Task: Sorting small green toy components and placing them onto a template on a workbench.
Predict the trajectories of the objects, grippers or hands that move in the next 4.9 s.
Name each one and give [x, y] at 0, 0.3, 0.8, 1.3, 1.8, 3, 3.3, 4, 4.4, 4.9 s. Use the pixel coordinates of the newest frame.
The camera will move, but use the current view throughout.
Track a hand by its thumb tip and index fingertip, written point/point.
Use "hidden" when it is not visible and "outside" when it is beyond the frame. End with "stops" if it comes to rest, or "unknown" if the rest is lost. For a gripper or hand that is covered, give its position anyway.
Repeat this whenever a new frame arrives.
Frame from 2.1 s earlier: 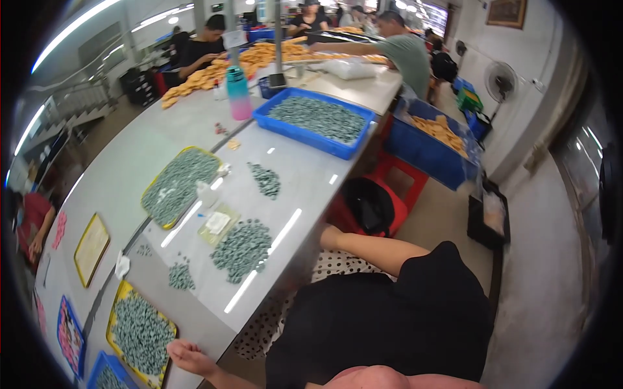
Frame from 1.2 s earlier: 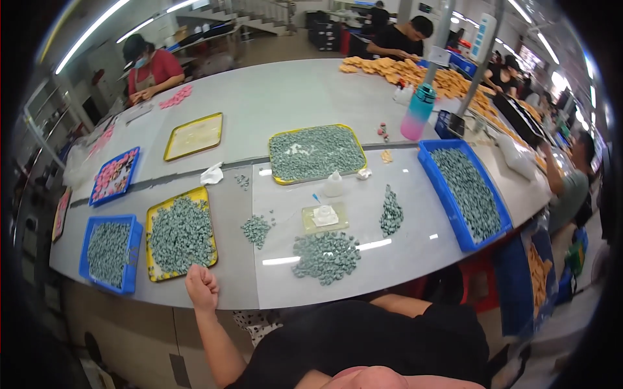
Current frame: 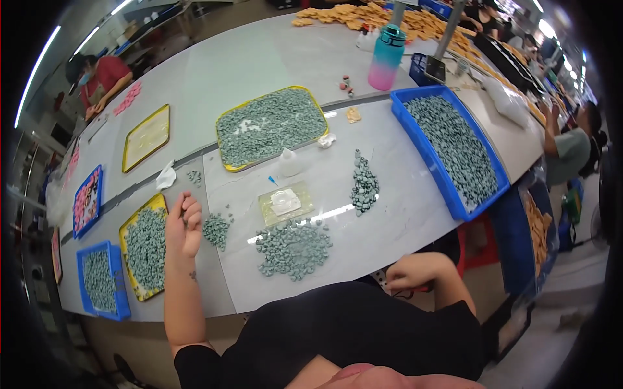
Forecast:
handful of small green toy parts: hidden [182, 235] [189, 225] [215, 208] [212, 209] hidden hidden hidden hidden hidden
small green toy part: hidden hidden hidden hidden hidden [207, 243] [216, 233] [235, 195] stops
left hand: [179, 196]/[185, 195] [178, 213]/[182, 208] [188, 210]/[193, 208] [214, 191]/[221, 191] [213, 192]/[223, 188] [204, 241]/[209, 249] [213, 231]/[219, 237] [225, 211]/[228, 210] stops
right hand: [390, 287]/[393, 285] [356, 207]/[353, 203] [295, 172]/[295, 167] [304, 163]/[299, 160] [294, 179]/[294, 175] [215, 245]/[205, 239] [224, 233]/[213, 227] [246, 200]/[234, 193] [241, 200]/[232, 193] [234, 196]/[237, 199]

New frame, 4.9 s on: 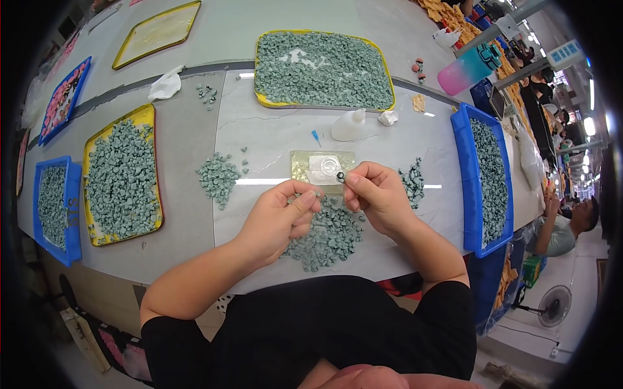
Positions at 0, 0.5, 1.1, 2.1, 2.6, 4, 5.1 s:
small green toy part: [341, 176] [331, 199] [323, 202] hidden hidden hidden hidden
small green toy part: hidden hidden hidden hidden hidden [331, 171] [310, 205]
left hand: [310, 190]/[314, 199] [316, 193]/[316, 211] [314, 194]/[303, 223] [313, 211]/[314, 231] [300, 185]/[315, 183] [302, 197]/[306, 191] unknown
right hand: [350, 176]/[349, 183] [339, 208]/[340, 197] [335, 216]/[332, 204] [389, 169]/[388, 163] [387, 176]/[385, 169] [346, 187]/[337, 169] [322, 217]/[317, 207]

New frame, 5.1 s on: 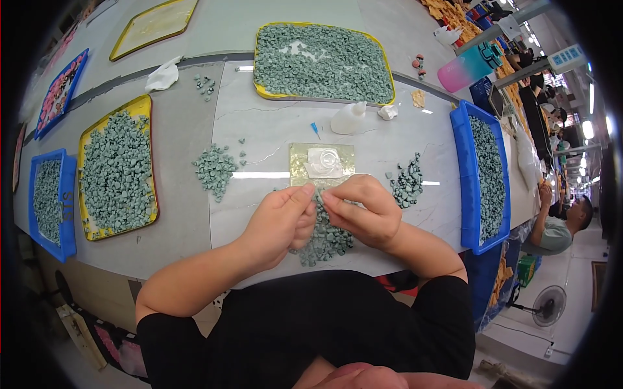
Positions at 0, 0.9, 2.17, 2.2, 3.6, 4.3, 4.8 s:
small green toy part: hidden hidden [330, 193] [330, 194] [330, 179] [311, 198] [316, 205]
right hand: [330, 207]/[327, 196] [367, 171]/[361, 161] [340, 210]/[338, 195] [341, 210]/[339, 194] [338, 183]/[334, 186] [326, 209]/[321, 199] [322, 218]/[324, 206]

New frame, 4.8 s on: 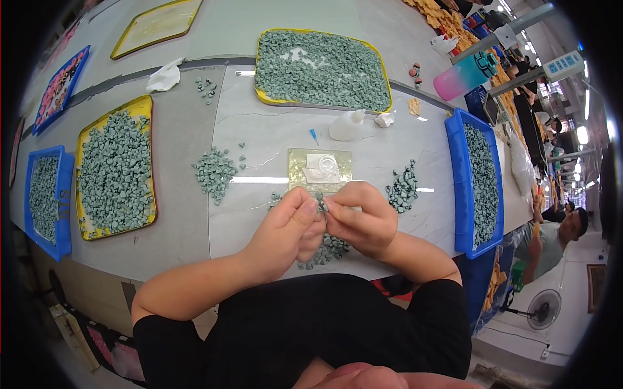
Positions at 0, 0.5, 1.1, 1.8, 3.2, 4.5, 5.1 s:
small green toy part: hidden hidden hidden [427, 193] [340, 170] [310, 206] [309, 211]
left hand: [312, 200]/[310, 216] [313, 208]/[310, 217] [364, 208]/[360, 214] [417, 200]/[421, 209] [319, 206]/[317, 200] [299, 197]/[299, 222] [300, 208]/[295, 225]
right hand: [326, 217]/[329, 206] [330, 215]/[326, 206] [425, 176]/[424, 166] [435, 197]/[431, 185] [354, 189]/[348, 171] [321, 220]/[319, 211] [318, 220]/[314, 214]

